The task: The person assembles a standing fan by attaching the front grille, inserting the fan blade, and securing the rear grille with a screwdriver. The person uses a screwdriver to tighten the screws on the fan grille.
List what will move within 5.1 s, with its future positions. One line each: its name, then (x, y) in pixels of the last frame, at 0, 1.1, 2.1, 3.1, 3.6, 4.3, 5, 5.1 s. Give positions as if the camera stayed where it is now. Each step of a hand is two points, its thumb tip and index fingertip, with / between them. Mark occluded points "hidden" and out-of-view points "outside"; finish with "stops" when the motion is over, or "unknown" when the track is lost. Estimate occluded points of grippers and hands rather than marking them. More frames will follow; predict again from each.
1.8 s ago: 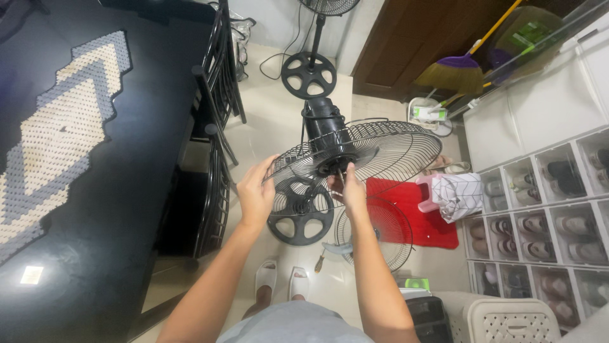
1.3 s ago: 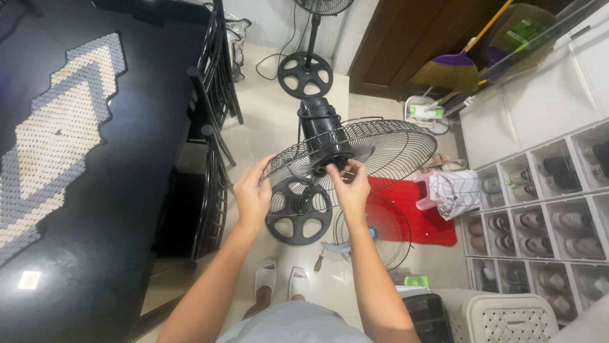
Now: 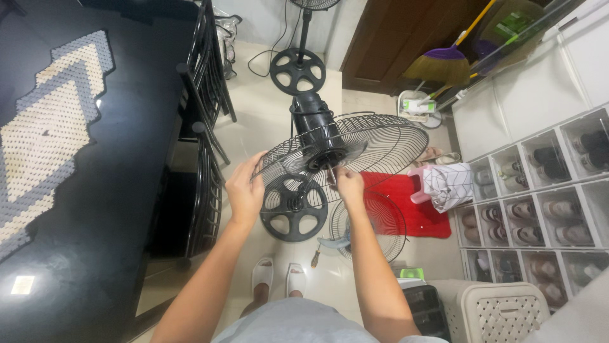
right hand: (339, 164)/(332, 170) (323, 163)/(342, 160) (327, 160)/(335, 169) (324, 164)/(337, 167) (345, 162)/(348, 163) (341, 156)/(324, 169) (322, 160)/(338, 162) (330, 158)/(331, 171)

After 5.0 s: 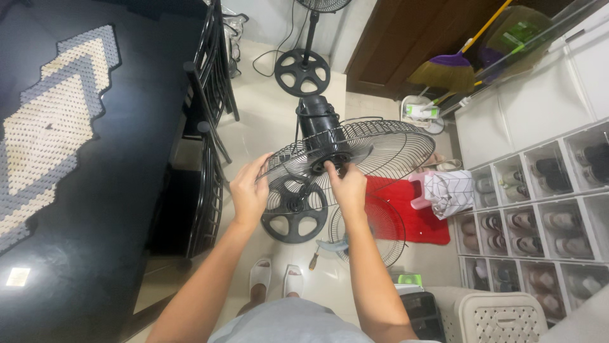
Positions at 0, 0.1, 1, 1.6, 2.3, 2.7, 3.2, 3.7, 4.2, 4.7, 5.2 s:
right hand: (326, 163)/(342, 166) (334, 161)/(334, 174) (334, 160)/(342, 168) (345, 160)/(328, 173) (338, 170)/(317, 174) (321, 172)/(341, 169) (326, 165)/(339, 176) (314, 174)/(336, 176) (324, 170)/(336, 174) (321, 170)/(336, 175) (326, 167)/(327, 177)

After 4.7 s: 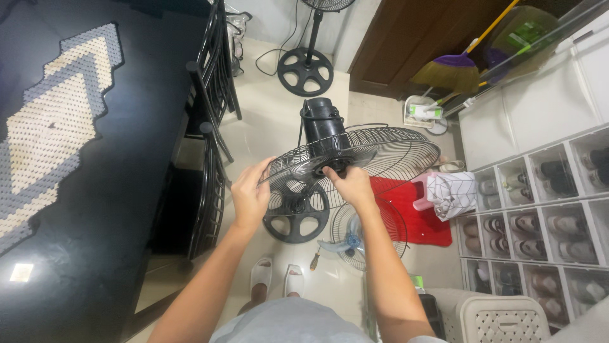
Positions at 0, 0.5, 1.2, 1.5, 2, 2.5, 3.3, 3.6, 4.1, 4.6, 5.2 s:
right hand: (324, 169)/(339, 174) (329, 166)/(330, 176) (336, 166)/(326, 178) (349, 164)/(322, 178) (349, 166)/(324, 180) (348, 165)/(326, 176) (320, 179)/(346, 183) (321, 177)/(341, 184) (323, 173)/(343, 178) (327, 175)/(345, 180) (339, 175)/(341, 178)

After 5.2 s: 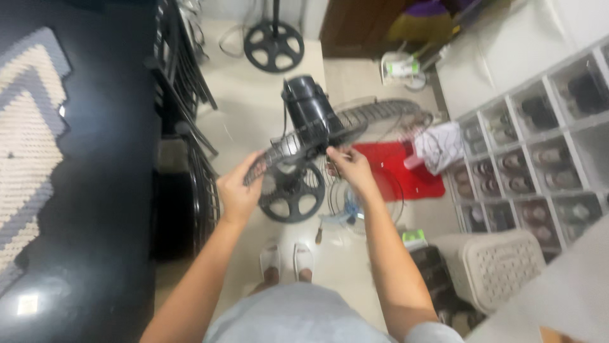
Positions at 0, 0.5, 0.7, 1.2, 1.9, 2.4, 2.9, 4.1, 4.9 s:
black wire rear fan grille: (335, 141) (333, 147) (335, 148) (332, 155) stops
translucent blue fan blade: (350, 211) (350, 211) (350, 211) (350, 211) (350, 211) (350, 211) (350, 211) (402, 217) (421, 207)
small black blade cap: hidden hidden hidden hidden (366, 230) (366, 230) (366, 230) (369, 236) (388, 237)
left hand: (260, 171)/(257, 152) (259, 175)/(257, 155) (262, 179)/(251, 161) (269, 202)/(265, 208) (363, 253)/(374, 252) (385, 234)/(383, 225) (366, 235)/(364, 228) (359, 240)/(358, 226) (369, 228)/(365, 213)
right hand: (331, 148)/(333, 151) (342, 158)/(331, 164) (340, 164)/(331, 167) (348, 172)/(336, 175) (376, 249)/(373, 239) (405, 255)/(410, 247) (384, 239)/(391, 236) (366, 237)/(372, 234) (399, 229)/(391, 231)

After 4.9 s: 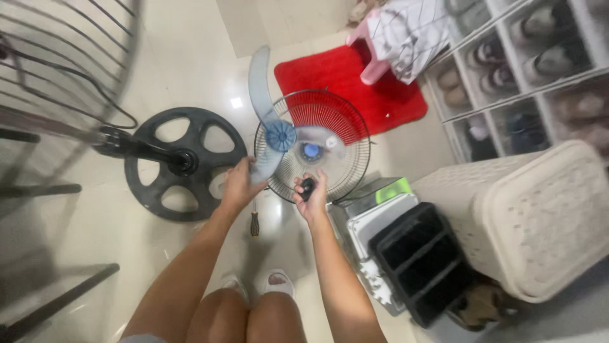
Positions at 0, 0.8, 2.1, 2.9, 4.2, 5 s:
translucent blue fan blade: (280, 136) (238, 180) (141, 226) (73, 277) outside outside
small black blade cap: (306, 187) (259, 210) hidden hidden hidden hidden
left hand: (265, 183)/(254, 159) (164, 262)/(153, 230) outside outside outside outside
right hand: (319, 170)/(308, 177) (195, 227)/(281, 162) (98, 297)/(122, 269) outside/(42, 279) outside outside

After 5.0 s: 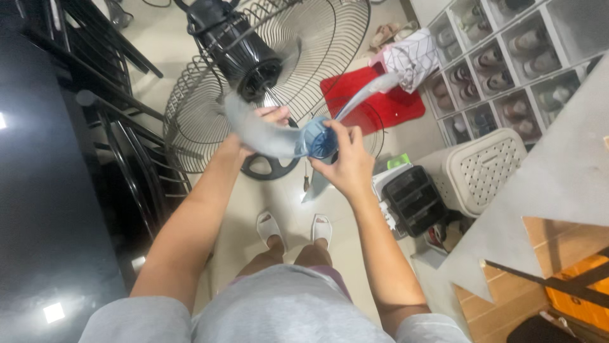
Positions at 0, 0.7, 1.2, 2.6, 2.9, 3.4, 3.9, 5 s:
translucent blue fan blade: (319, 139) (299, 127) (305, 130) (304, 127) (304, 126) (306, 122) (304, 122) (301, 116)
left hand: (284, 109)/(290, 114) (289, 118)/(298, 120) (294, 119)/(297, 124) (296, 115)/(298, 121) (295, 115)/(299, 121) (294, 114)/(298, 120) (291, 112)/(300, 115) (288, 105)/(297, 103)
right hand: (311, 162)/(328, 124) (294, 147)/(313, 119) (299, 149)/(322, 124) (298, 145)/(323, 119) (297, 144)/(322, 117) (298, 143)/(322, 116) (296, 141)/(323, 114) (291, 134)/(319, 106)

